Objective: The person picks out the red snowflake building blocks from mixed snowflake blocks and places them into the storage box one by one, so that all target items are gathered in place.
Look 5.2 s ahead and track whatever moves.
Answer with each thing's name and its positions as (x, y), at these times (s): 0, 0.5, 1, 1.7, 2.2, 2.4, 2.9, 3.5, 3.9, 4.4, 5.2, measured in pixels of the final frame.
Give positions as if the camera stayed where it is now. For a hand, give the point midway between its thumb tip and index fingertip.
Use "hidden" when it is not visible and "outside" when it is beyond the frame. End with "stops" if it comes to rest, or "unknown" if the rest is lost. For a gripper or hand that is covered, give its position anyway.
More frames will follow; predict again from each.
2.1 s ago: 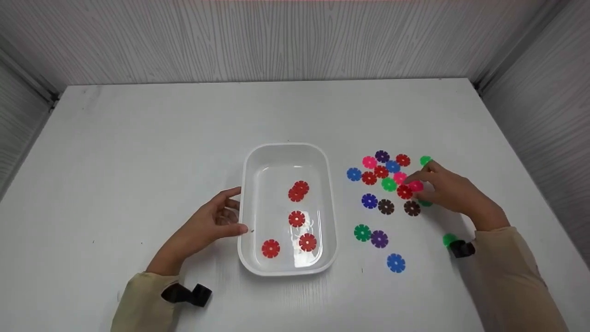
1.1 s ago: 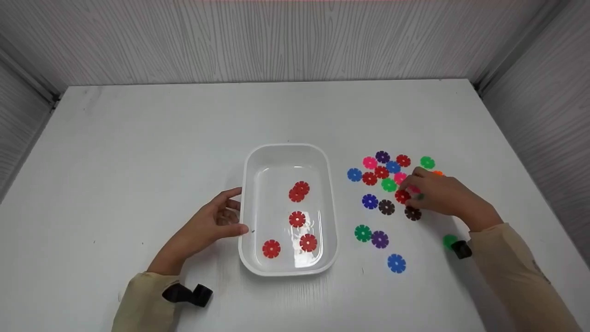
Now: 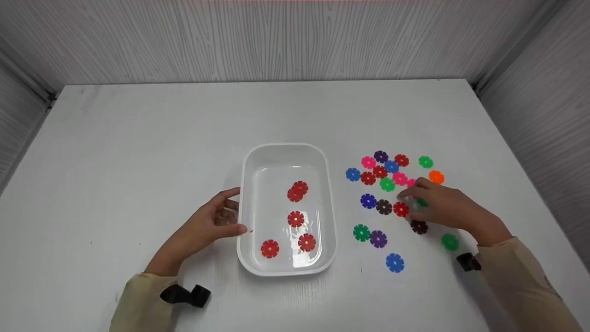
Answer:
red snowflake block: (401, 209) (400, 209) (397, 212) (398, 210) (396, 211) (395, 212) (393, 213) (393, 211) (392, 210) (379, 203) (309, 215)
right hand: (400, 205) (398, 210) (395, 212) (396, 211) (393, 212) (393, 212) (392, 213) (392, 210) (390, 209) (376, 204) (306, 215)

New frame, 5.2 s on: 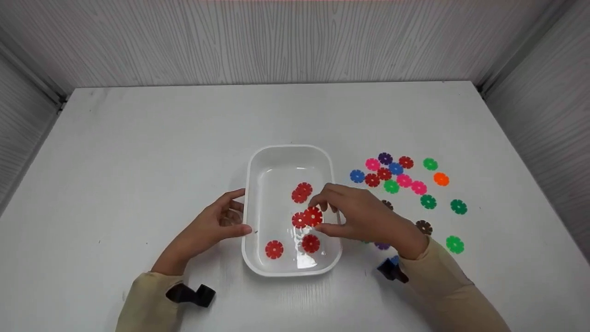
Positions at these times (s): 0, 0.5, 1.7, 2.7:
red snowflake block: (313, 217) (288, 222) (286, 229) (286, 229)
right hand: (310, 216) (287, 215) (362, 162) (369, 179)

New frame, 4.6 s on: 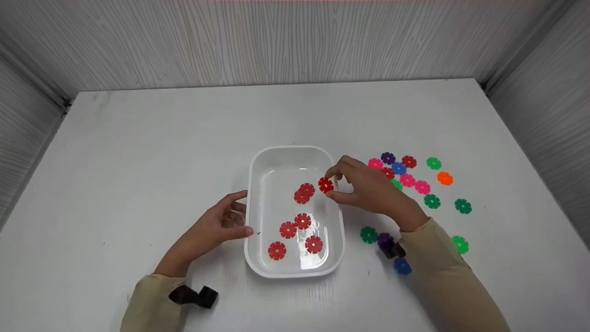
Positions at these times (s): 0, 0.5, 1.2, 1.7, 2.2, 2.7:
red snowflake block: (325, 184) (322, 189) (317, 201) stops
right hand: (325, 185) (322, 189) (342, 169) (383, 152) (386, 162) (384, 169)

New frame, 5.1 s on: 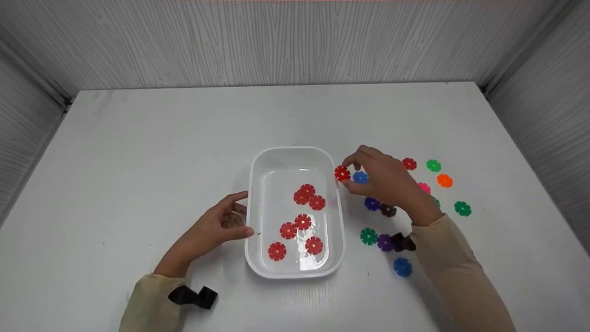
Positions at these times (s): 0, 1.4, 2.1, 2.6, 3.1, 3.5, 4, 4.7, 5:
red snowflake block: (342, 173) (283, 206) stops
right hand: (341, 172) (287, 180) (350, 146) (397, 142) (406, 156) (407, 161) (408, 163) stops

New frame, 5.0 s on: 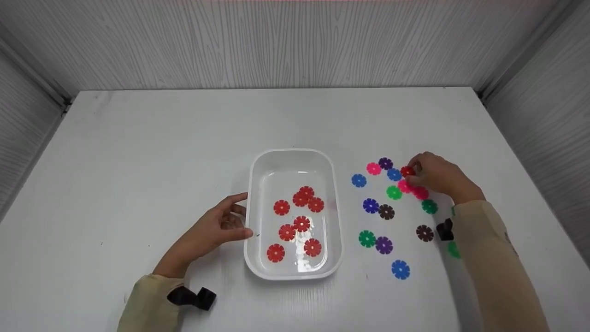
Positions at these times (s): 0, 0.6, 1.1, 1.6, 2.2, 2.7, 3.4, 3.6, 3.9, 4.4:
red snowflake block: (407, 172) (407, 172) (407, 172) (407, 173) (407, 176) (407, 175) (404, 188) stops
right hand: (404, 171) (403, 171) (402, 174) (404, 173) (405, 175) (407, 175) (403, 177) (400, 183) (401, 187) (402, 190)

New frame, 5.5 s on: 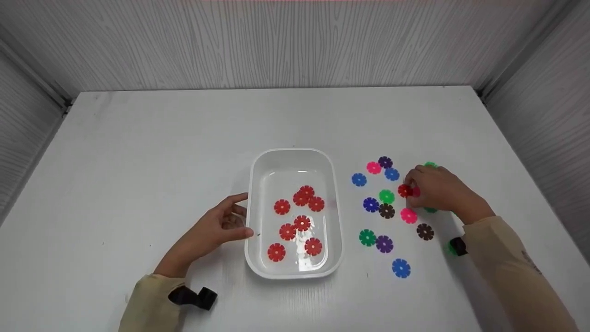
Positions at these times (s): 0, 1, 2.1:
red snowflake block: (405, 191) (368, 186) (298, 233)
right hand: (404, 191) (369, 185) (301, 230)

